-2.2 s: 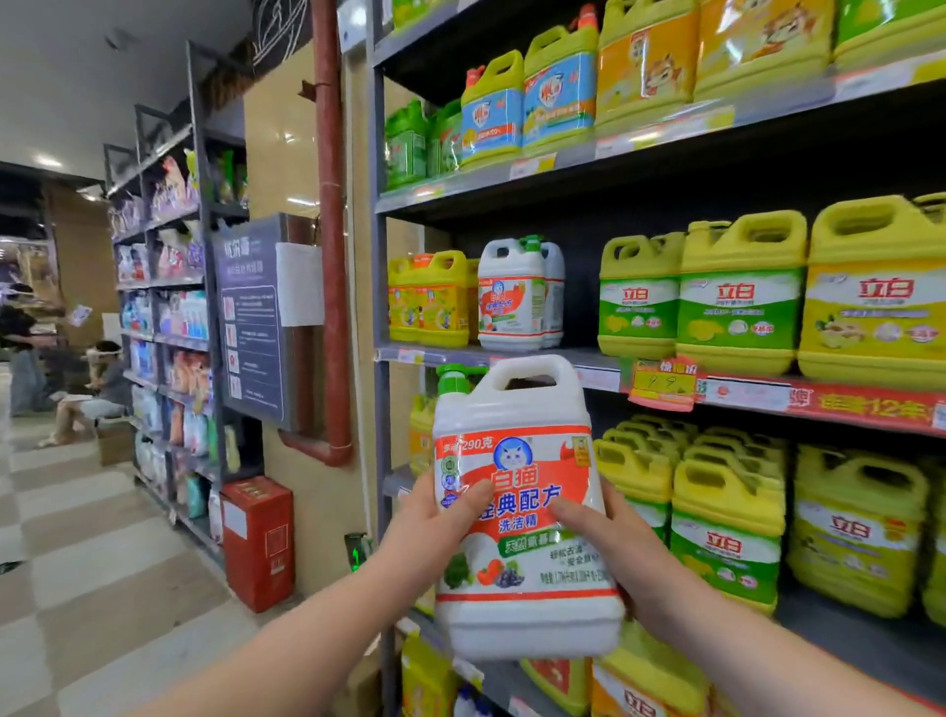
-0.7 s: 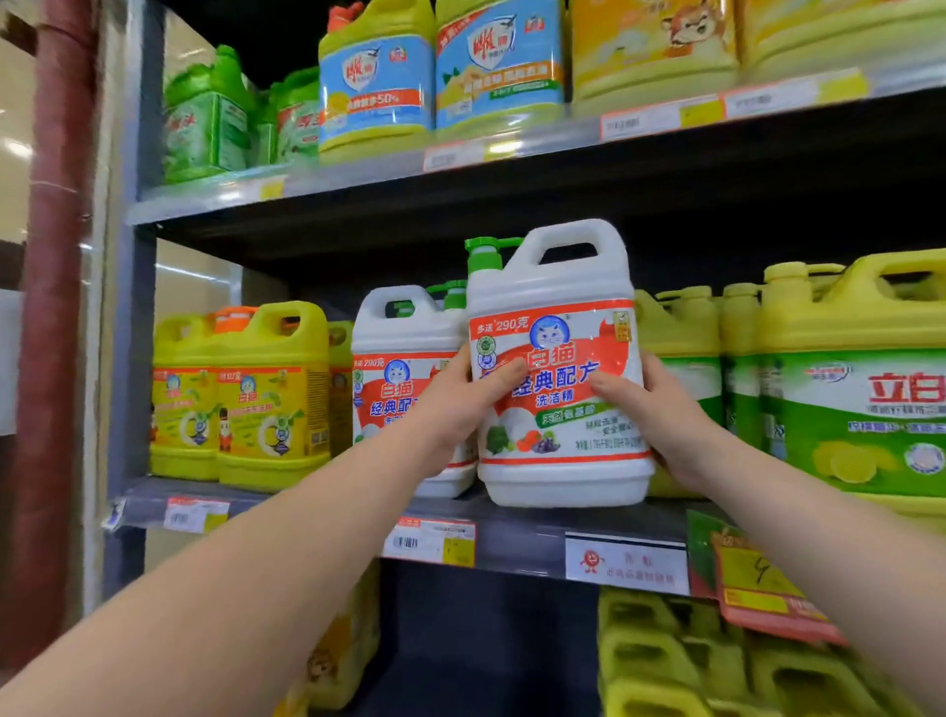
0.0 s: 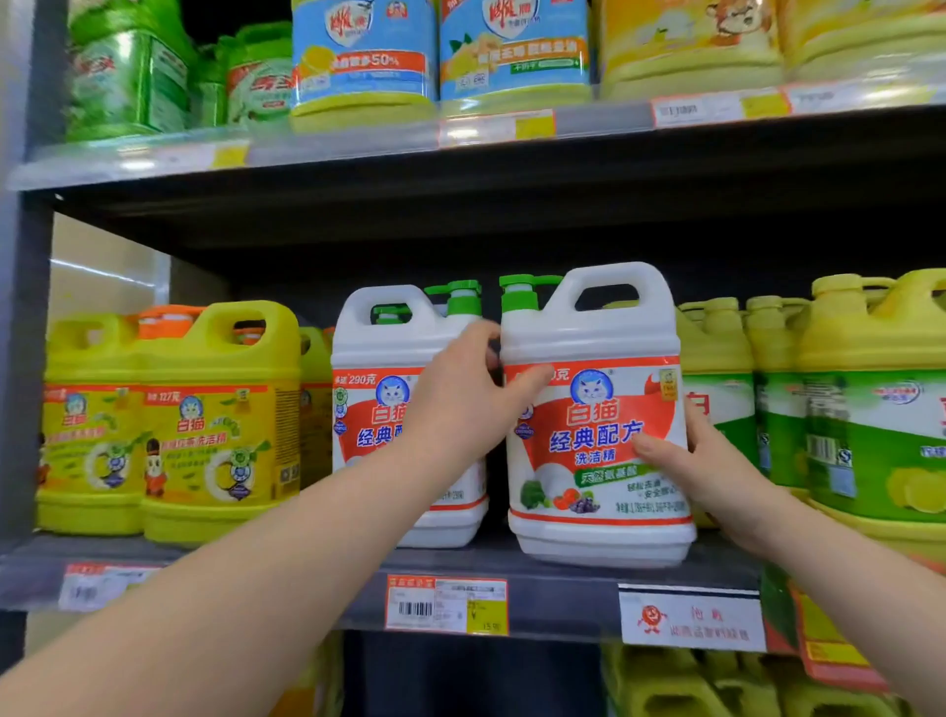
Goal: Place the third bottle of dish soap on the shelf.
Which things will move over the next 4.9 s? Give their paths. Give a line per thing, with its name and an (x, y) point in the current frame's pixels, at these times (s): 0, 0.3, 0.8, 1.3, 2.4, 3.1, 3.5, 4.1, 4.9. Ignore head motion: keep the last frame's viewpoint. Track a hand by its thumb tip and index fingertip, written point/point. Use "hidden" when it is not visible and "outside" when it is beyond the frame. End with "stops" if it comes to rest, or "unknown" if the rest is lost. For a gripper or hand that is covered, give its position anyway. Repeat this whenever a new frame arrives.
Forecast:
white dish soap jug with green pump: (596, 418) (592, 419) (572, 418) (547, 419) (535, 420) (543, 418) (526, 417) stops
white dish soap jug with green pump: (406, 417) (408, 415) (395, 417) (391, 417) (381, 418) (373, 417) (373, 416) (372, 415) (364, 415)
left hand: (549, 361)/(517, 334) (486, 343)/(454, 272) (474, 351)/(439, 268) (470, 346)/(435, 268) (434, 362)/(430, 305) (435, 378)/(429, 304) (431, 396)/(390, 299) (428, 399)/(391, 303) (415, 438)/(394, 315)
right hand: (628, 446)/(624, 386) (620, 451)/(626, 393) (565, 446)/(623, 390) (522, 447)/(605, 368) (509, 262)/(516, 266) (489, 287)/(524, 265) (494, 407)/(541, 303) (500, 407)/(541, 309) (504, 441)/(541, 312)

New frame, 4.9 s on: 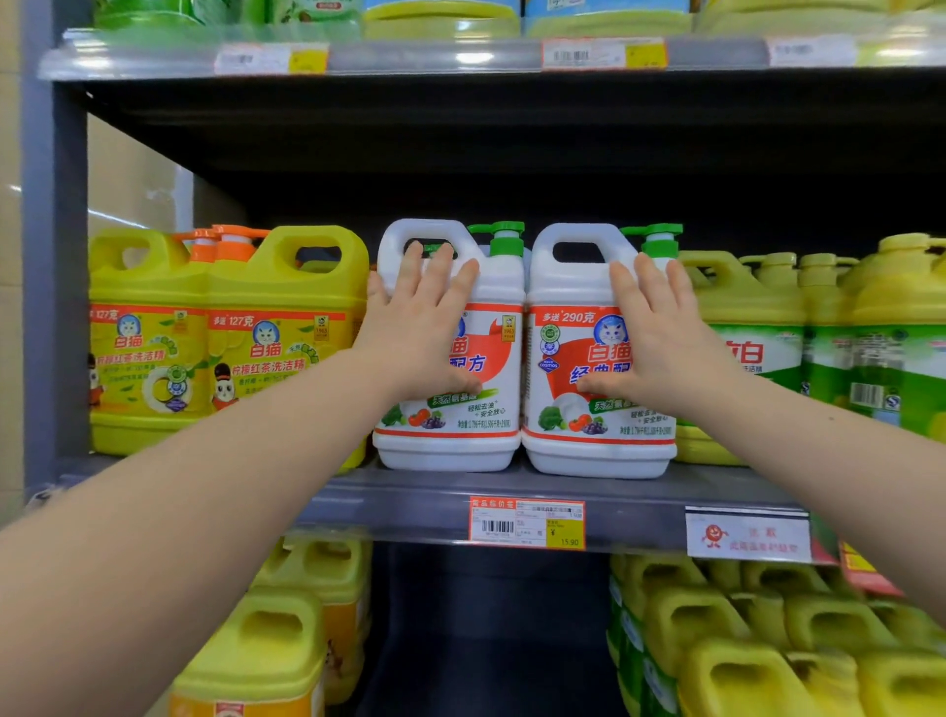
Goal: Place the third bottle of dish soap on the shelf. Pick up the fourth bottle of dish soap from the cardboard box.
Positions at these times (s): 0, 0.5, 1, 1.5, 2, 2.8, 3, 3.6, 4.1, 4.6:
left hand: (484, 375)/(469, 251) (581, 447)/(565, 365) outside/(892, 585) unknown
right hand: (575, 380)/(619, 255) (646, 444)/(645, 351) outside unknown

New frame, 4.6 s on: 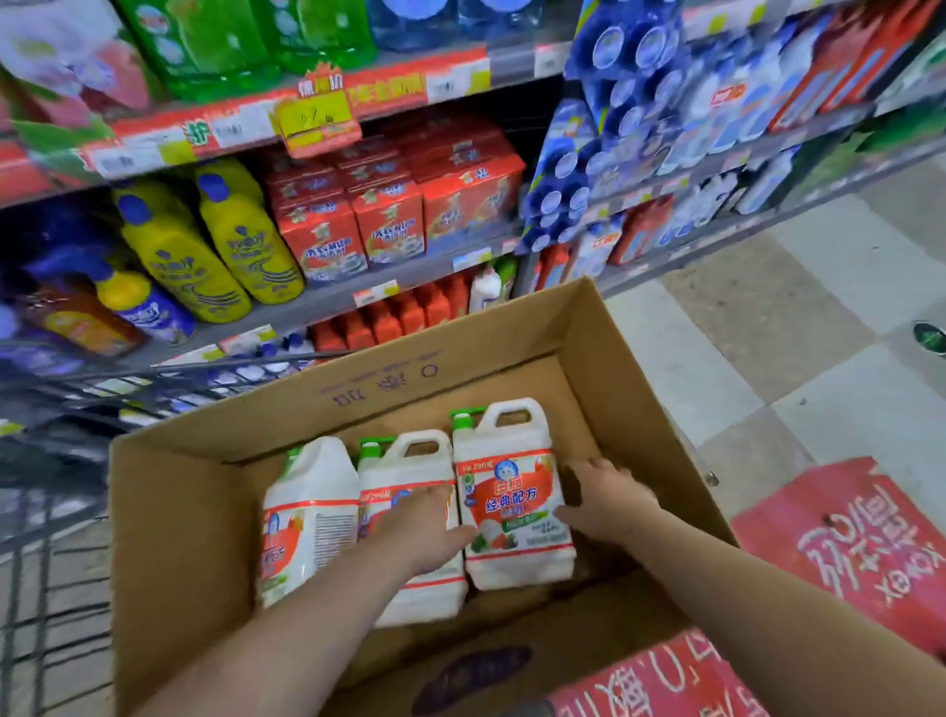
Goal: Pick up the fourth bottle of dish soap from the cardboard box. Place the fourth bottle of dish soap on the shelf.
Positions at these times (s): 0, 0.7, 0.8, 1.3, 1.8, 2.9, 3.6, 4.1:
white dish soap jug with green pump: (511, 495) (512, 492) (513, 493) (518, 500) (465, 482) hidden hidden hidden
left hand: (478, 523)/(451, 480) (496, 502)/(466, 469) (497, 502)/(463, 466) (500, 500)/(470, 475) (442, 486)/(430, 473) unknown
right hand: (549, 507)/(569, 462) (511, 486)/(520, 477) (513, 489)/(516, 480) (521, 488)/(517, 481) (469, 468)/(471, 443) unknown

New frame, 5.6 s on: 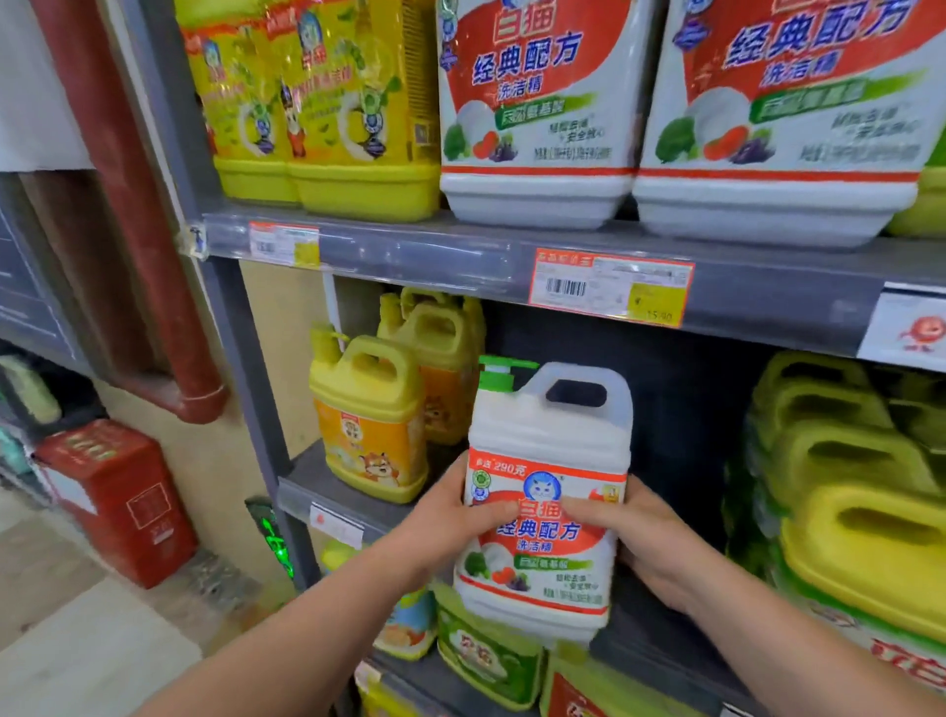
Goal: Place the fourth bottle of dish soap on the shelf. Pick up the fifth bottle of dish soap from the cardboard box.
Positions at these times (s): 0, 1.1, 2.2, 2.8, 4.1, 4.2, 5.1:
white dish soap jug with green pump: (544, 506) (543, 423) (534, 421) (534, 421) hidden hidden hidden
left hand: (521, 508)/(508, 462) (521, 446)/(513, 407) (530, 555)/(550, 487) outside unknown
right hand: (558, 514)/(555, 478) (546, 452)/(577, 426) (575, 580)/(621, 522) unknown

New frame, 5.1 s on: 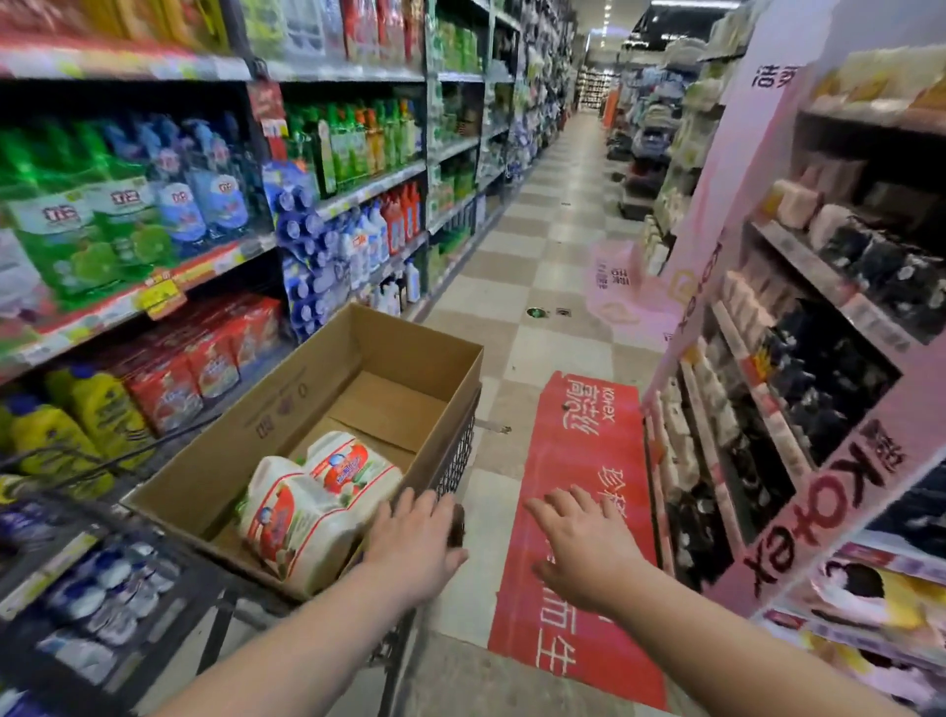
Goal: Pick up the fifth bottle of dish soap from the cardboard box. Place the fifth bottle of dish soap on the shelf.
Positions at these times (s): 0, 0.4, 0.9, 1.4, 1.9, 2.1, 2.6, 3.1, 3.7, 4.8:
white dish soap jug with green pump: (293, 525) (293, 525) (293, 525) (294, 505) (301, 516) (305, 515) (314, 506) (281, 448) (187, 406) hidden
left hand: (467, 538)/(451, 481) (368, 458)/(345, 424) (283, 490)/(244, 481) (281, 508)/(249, 523) (284, 517)/(261, 545) (298, 516)/(284, 544) (313, 499)/(304, 522) (276, 446)/(251, 475) (185, 403)/(142, 441) unknown
right hand: (530, 554)/(525, 492) (428, 444)/(423, 410) (332, 457)/(319, 438) (288, 498)/(302, 475) (284, 510)/(310, 476) (290, 505)/(309, 480) (311, 496)/(313, 484) (275, 435)/(271, 425) (174, 391)/(157, 373) unknown

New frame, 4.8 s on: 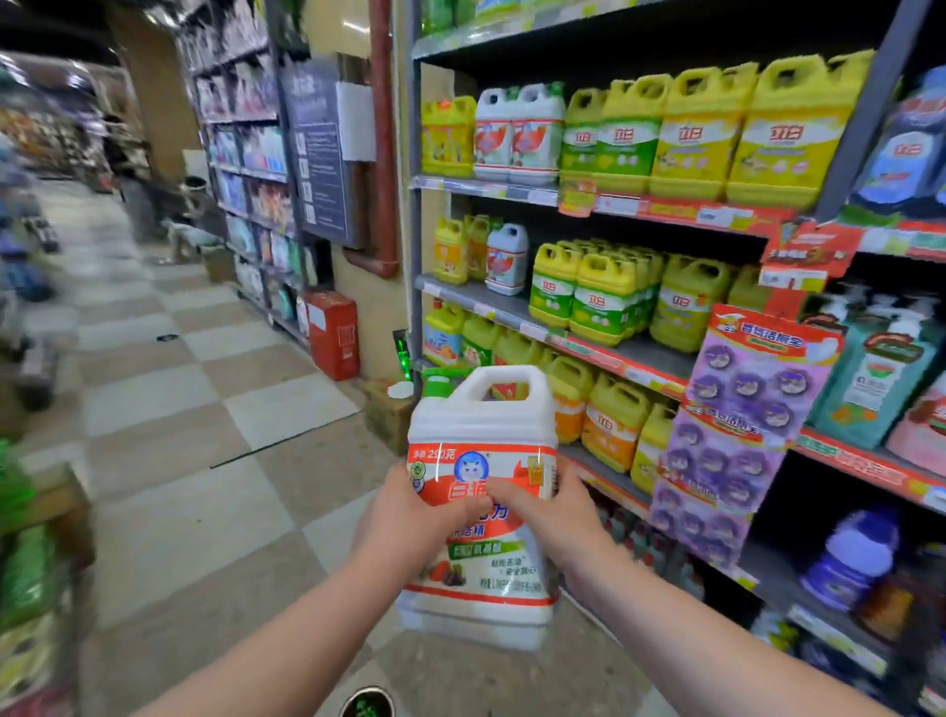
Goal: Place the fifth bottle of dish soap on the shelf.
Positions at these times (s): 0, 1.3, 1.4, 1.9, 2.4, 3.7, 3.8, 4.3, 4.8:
white dish soap jug with green pump: (480, 506) (413, 310) (410, 303) (435, 289) (475, 263) (490, 266) stops
left hand: (492, 499)/(441, 475) (413, 295)/(399, 298) (409, 288)/(399, 291) (436, 280)/(425, 279) (473, 264)/(464, 255) (480, 271)/(480, 254) stops
right hand: (484, 489)/(515, 457) (413, 300)/(430, 294) (411, 293)/(428, 288) (435, 279)/(449, 275) (473, 261)/(489, 252) (483, 276)/(505, 268) stops

